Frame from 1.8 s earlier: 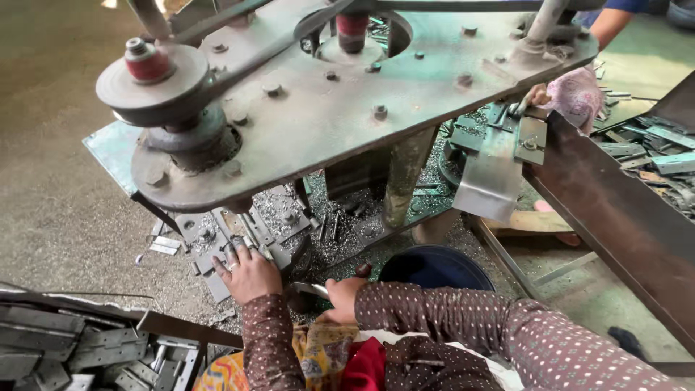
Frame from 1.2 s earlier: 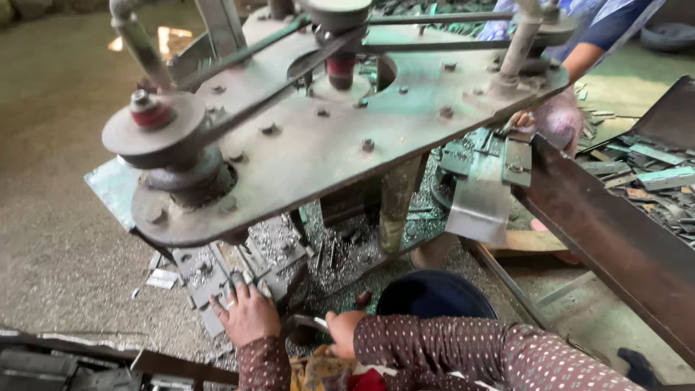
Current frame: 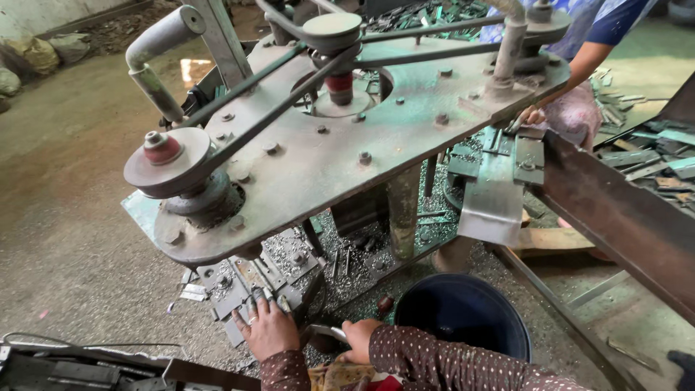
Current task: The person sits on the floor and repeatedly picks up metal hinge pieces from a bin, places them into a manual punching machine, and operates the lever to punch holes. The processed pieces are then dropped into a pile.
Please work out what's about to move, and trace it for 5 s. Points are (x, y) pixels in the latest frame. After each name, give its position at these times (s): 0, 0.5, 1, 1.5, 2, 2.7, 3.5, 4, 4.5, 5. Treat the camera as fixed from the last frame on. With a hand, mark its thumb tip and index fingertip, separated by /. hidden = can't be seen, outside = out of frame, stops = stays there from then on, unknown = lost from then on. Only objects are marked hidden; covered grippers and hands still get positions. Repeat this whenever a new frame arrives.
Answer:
curved metal lever handle: (321, 330) (333, 332) (323, 326) (325, 325) (329, 331) (329, 327) (334, 334) (333, 342) (345, 339) (347, 336)
brownish steel hinge: (256, 277) (258, 275) (257, 271) (258, 272) (266, 279) (264, 273) (258, 269) (259, 277) (264, 272) (265, 266)
right hand: (345, 360)/(354, 340) (358, 359)/(364, 344) (351, 352)/(356, 332) (355, 348)/(359, 329) (354, 356)/(360, 333) (354, 353)/(361, 331) (363, 362)/(365, 346) (362, 364)/(363, 347) (372, 365)/(376, 350) (373, 357)/(375, 340)

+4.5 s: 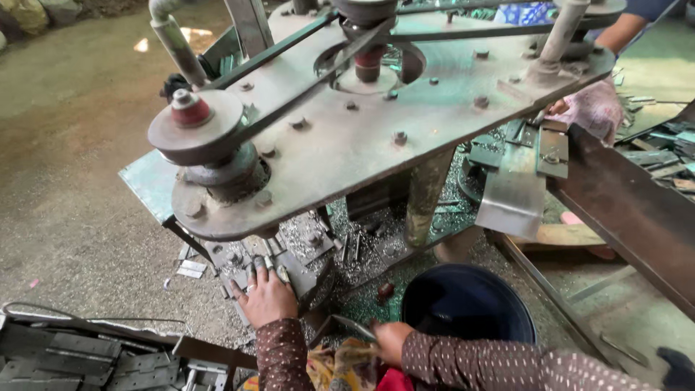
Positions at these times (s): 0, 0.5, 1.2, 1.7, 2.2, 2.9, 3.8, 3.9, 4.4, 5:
curved metal lever handle: (344, 320) (346, 318) (295, 317) (325, 294) (319, 308) (316, 296) (334, 295) (335, 294) (333, 297) (344, 295)
brownish steel hinge: (263, 250) (264, 243) (259, 224) (259, 224) (259, 224) (259, 224) (259, 224) (259, 224) (259, 224) (254, 212)
steel butt hinge: hidden hidden hidden hidden outside outside (281, 264) (279, 260) (275, 260) (274, 257)
left hand: (282, 280)/(273, 273) (290, 298)/(274, 280) outside outside outside outside (299, 286)/(289, 278) (295, 283)/(285, 276) (291, 281)/(282, 275) (294, 275)/(281, 275)
right hand: (370, 347)/(374, 332) (372, 339)/(374, 322) (331, 305)/(336, 302) (352, 288)/(359, 283) (349, 305)/(355, 298) (349, 302)/(364, 291) (346, 311)/(361, 295) (347, 311)/(363, 295) (351, 310)/(364, 296) (367, 313)/(377, 296)

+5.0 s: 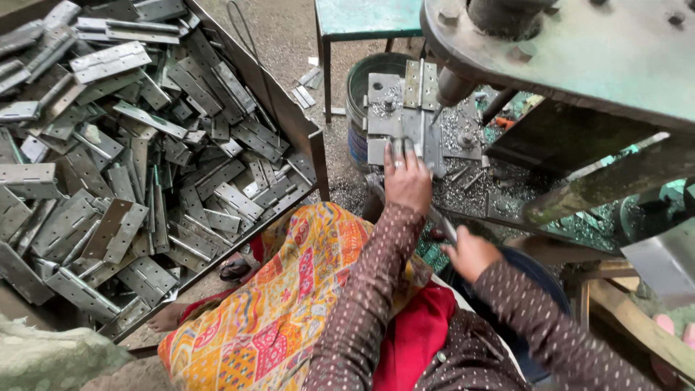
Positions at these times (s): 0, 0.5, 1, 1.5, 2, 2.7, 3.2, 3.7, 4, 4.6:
steel butt hinge: (422, 135) (422, 128) (420, 113) (416, 99) (435, 172) (402, 143) (417, 145) (424, 136) (418, 125) (415, 130)
left hand: (427, 164)/(413, 156) (422, 162)/(413, 158) (415, 155)/(413, 153) (412, 140)/(409, 144) (429, 193)/(429, 183) (397, 153)/(383, 130) (419, 176)/(407, 159) (419, 159)/(415, 151) (414, 161)/(411, 155) (416, 166)/(413, 164)
right hand: (445, 245)/(463, 240) (439, 253)/(458, 245) (435, 259)/(455, 251) (430, 265)/(448, 253) (468, 220)/(476, 207) (464, 224)/(468, 214) (445, 239)/(455, 223) (440, 252)/(460, 240) (430, 260)/(447, 260) (430, 257)/(445, 252)

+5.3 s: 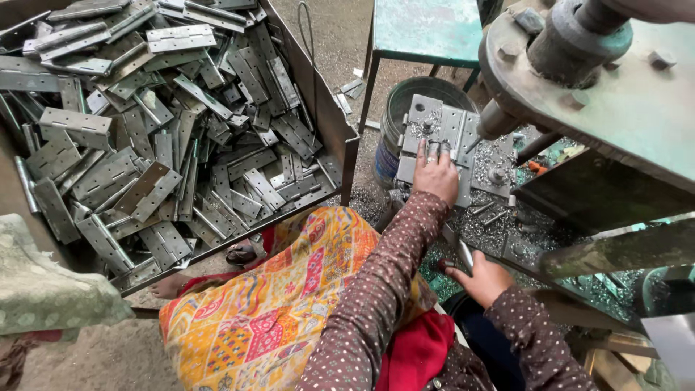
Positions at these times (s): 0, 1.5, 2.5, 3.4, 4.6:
curved metal lever handle: (451, 236) (428, 249) hidden (441, 234) (438, 237)
steel butt hinge: (458, 137) (432, 133) hidden (447, 126) (447, 126)
shiny steel butt hinge: (264, 190) (264, 190) (298, 166) (382, 171) (442, 169)
left hand: (452, 172)/(447, 174) (417, 183)/(413, 178) (279, 189)/(273, 183) (338, 196)/(320, 177) (434, 182)/(432, 175)
right hand: (453, 274)/(478, 268) (428, 285)/(451, 280) (312, 252)/(326, 229) (444, 269)/(466, 259) (434, 270)/(458, 266)

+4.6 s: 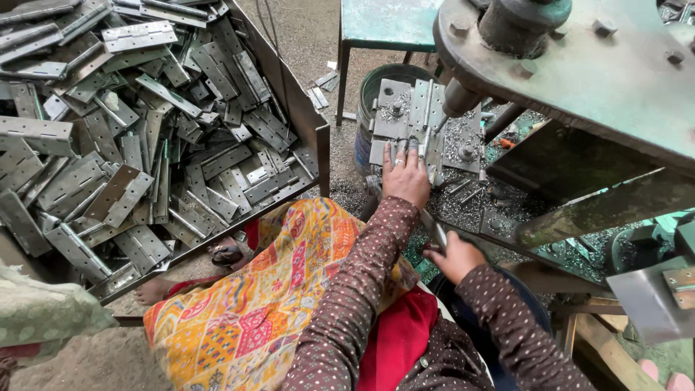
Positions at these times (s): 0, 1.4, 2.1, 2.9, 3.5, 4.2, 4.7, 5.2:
curved metal lever handle: (428, 220) (425, 238) (427, 223) (423, 229) (434, 219) (431, 215) (431, 219) (434, 223)
shiny steel butt hinge: (426, 152) (427, 137) (428, 120) (432, 106) (430, 169) (412, 137) (430, 144) (431, 151)
left hand: (420, 167)/(417, 160) (422, 162)/(418, 154) (425, 158)/(420, 151) (425, 141)/(421, 142) (422, 196)/(422, 178) (426, 159)/(417, 141) (425, 168)/(421, 160) (425, 171)/(419, 160)
right hand: (427, 253)/(450, 246) (423, 269)/(440, 263) (429, 259)/(450, 251) (425, 263)/(443, 254) (438, 237)/(451, 225) (438, 240)/(449, 227) (436, 247)/(450, 232) (433, 255)/(453, 247)

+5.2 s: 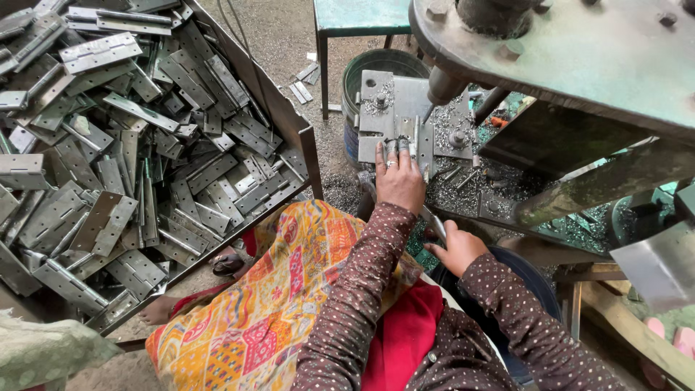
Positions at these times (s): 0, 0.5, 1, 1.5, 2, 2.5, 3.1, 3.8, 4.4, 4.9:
curved metal lever handle: (428, 216) (427, 213) (426, 216) (425, 222) (421, 218) (411, 206) (418, 200) (407, 199) stops
shiny steel butt hinge: (417, 143) (417, 134) (417, 124) (418, 113) (409, 90) (415, 92) stops
left hand: (412, 166)/(406, 155) (412, 159)/(407, 153) (413, 155)/(408, 152) (411, 151)/(408, 148) (407, 143)/(406, 142) (249, 204)/(222, 202) (241, 202)/(229, 195) (220, 204)/(216, 199) (227, 204)/(224, 201) (233, 198)/(226, 193)
right hand: (430, 249)/(449, 239) (429, 246)/(450, 235) (428, 249)/(451, 239) (427, 255)/(447, 245) (420, 259)/(438, 245) (427, 243)/(447, 229) (437, 236)/(458, 224) (428, 237)/(448, 224) stops

